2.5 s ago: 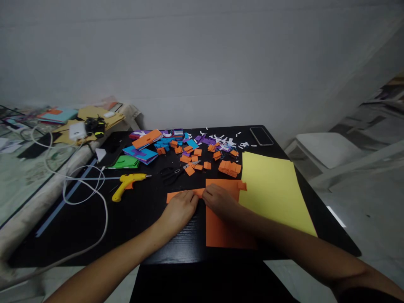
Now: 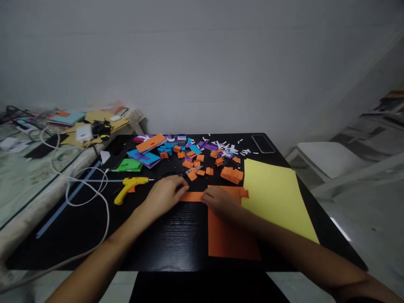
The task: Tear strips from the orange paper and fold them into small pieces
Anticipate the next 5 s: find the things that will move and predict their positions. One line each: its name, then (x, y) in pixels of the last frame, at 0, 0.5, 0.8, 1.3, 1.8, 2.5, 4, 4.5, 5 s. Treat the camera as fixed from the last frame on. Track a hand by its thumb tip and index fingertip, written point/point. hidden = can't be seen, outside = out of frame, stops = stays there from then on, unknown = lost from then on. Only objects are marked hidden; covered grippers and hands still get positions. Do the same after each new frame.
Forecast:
long orange paper strip: (200, 197) (198, 193) (189, 209) (187, 218) (186, 222) (180, 220) (179, 224) (177, 224) (177, 220)
left hand: (187, 186)/(188, 189) (191, 177)/(190, 176) (202, 193)/(201, 200) (200, 188)/(205, 199) (202, 191)/(203, 201) (205, 198)/(202, 207) (206, 196)/(200, 203) stops

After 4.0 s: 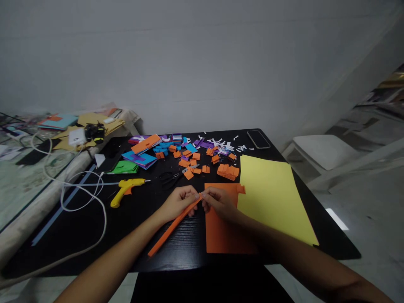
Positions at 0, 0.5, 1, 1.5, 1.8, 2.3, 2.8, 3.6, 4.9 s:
right hand: (201, 193)/(203, 203) (199, 200)/(199, 195) (198, 199)/(199, 195) (199, 200)/(199, 197) stops

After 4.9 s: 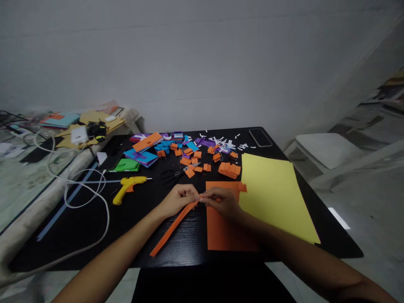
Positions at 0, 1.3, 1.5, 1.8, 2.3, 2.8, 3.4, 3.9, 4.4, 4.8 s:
long orange paper strip: (175, 223) (179, 221) (181, 218) (181, 217) (183, 213) (188, 207) (193, 202) stops
right hand: (200, 199)/(200, 198) (200, 196)/(204, 198) (202, 192)/(205, 196) (203, 191)/(207, 195) (203, 188)/(206, 193) (206, 184)/(207, 187) (206, 185)/(209, 189) (204, 188)/(206, 191) (204, 190)/(204, 194) (203, 191)/(205, 195)

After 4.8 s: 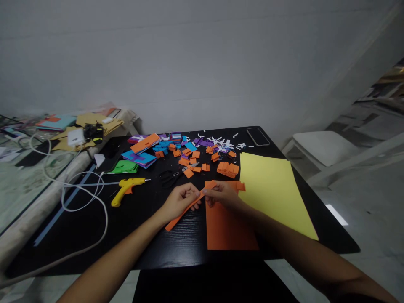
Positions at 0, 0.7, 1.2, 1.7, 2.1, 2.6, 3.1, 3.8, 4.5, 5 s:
long orange paper strip: (191, 205) (190, 207) (190, 204) (195, 198) (196, 198) (197, 197) (201, 191) (207, 185) stops
right hand: (201, 191)/(204, 195) (202, 192)/(205, 196) (200, 191)/(204, 199) (205, 183)/(207, 190) (201, 192)/(200, 196) (200, 191)/(200, 196) (203, 187)/(204, 192) (206, 182)/(207, 188) (204, 186)/(205, 190) (202, 189)/(202, 194)

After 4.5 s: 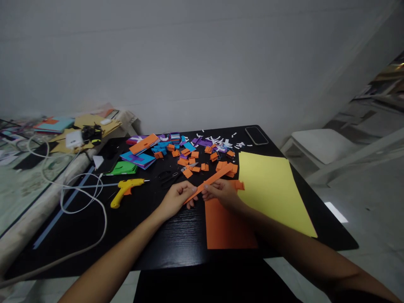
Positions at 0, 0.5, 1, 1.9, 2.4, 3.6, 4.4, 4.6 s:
long orange paper strip: (208, 183) (208, 183) (210, 182) (212, 181) (215, 178) (218, 176) (220, 174) (220, 173)

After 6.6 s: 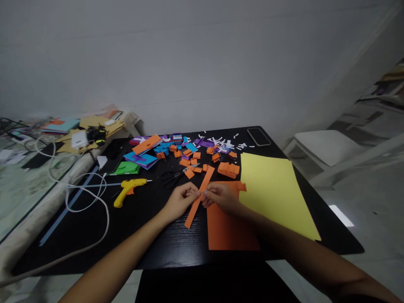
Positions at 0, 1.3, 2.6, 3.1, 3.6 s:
long orange paper strip: (200, 195) (197, 204) (198, 214) (197, 220) (196, 228)

